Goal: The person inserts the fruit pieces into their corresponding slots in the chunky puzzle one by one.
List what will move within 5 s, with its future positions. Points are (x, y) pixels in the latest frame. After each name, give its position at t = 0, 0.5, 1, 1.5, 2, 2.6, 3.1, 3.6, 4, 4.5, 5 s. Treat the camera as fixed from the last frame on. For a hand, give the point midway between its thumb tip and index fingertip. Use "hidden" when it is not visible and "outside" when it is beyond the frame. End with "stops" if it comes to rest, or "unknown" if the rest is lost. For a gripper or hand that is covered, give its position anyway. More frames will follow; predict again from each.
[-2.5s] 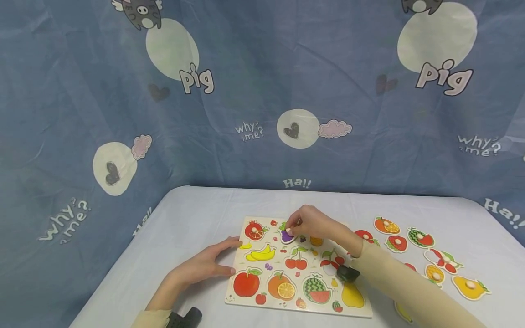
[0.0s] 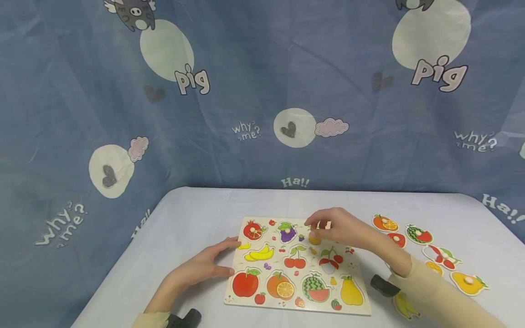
right hand: (301, 230) (321, 232) (341, 230) (364, 235) (386, 250) (410, 264) (421, 270) (424, 274) stops

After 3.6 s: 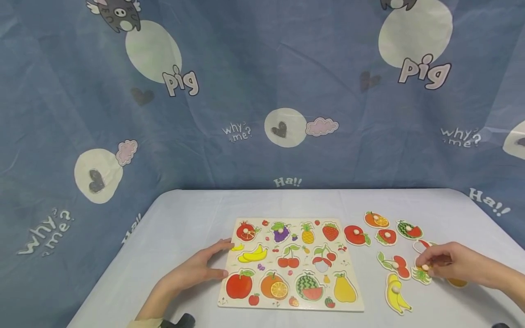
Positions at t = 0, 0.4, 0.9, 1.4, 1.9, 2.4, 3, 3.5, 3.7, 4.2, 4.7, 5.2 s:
pineapple puzzle piece: (422, 272) (423, 272) (423, 272) (424, 272) (416, 269) (402, 261) (385, 253) (374, 248) (370, 246) (359, 240) (350, 237) (343, 233)
right hand: (414, 269) (414, 269) (416, 270) (417, 270) (412, 268) (399, 262) (380, 256) (371, 252) (366, 250) (354, 244) (345, 239) (336, 235)

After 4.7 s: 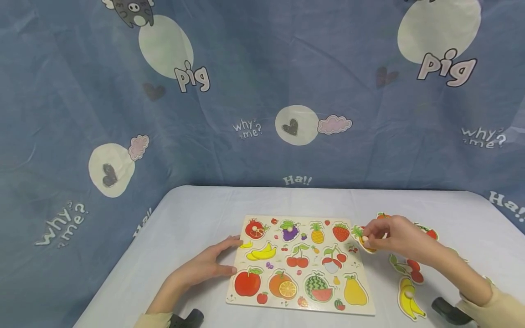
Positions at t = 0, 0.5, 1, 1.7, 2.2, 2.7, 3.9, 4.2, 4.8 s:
pineapple puzzle piece: (363, 240) (356, 235) (349, 234) (338, 232) (331, 232) (322, 232) (316, 233) stops
right hand: (356, 240) (347, 236) (340, 236) (330, 234) (321, 233) (312, 232) stops

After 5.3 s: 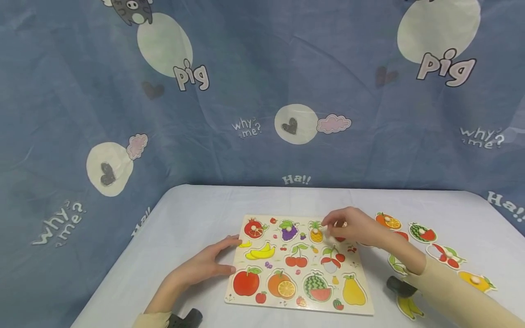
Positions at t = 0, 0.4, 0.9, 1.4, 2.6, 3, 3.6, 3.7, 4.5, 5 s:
right hand: (317, 228) (325, 231) (340, 229) (358, 228) (386, 231) (386, 237) stops

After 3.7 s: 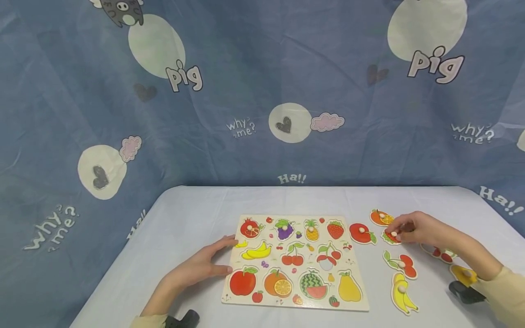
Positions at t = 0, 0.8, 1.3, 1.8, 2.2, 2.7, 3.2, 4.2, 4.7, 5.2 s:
strawberry puzzle piece: (392, 236) (392, 236) (391, 235) (388, 233) (383, 232) (380, 233) (374, 232) (358, 231) (350, 230) (343, 228)
right hand: (382, 237) (382, 237) (382, 235) (379, 233) (374, 233) (370, 233) (367, 232) (349, 230) (340, 229) (335, 227)

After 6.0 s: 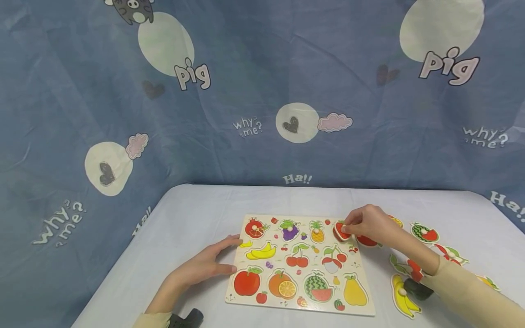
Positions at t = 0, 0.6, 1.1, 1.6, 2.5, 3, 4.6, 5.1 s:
right hand: (334, 229) (331, 231) (331, 231) (333, 232) (342, 229) (353, 240) (386, 282) (392, 290)

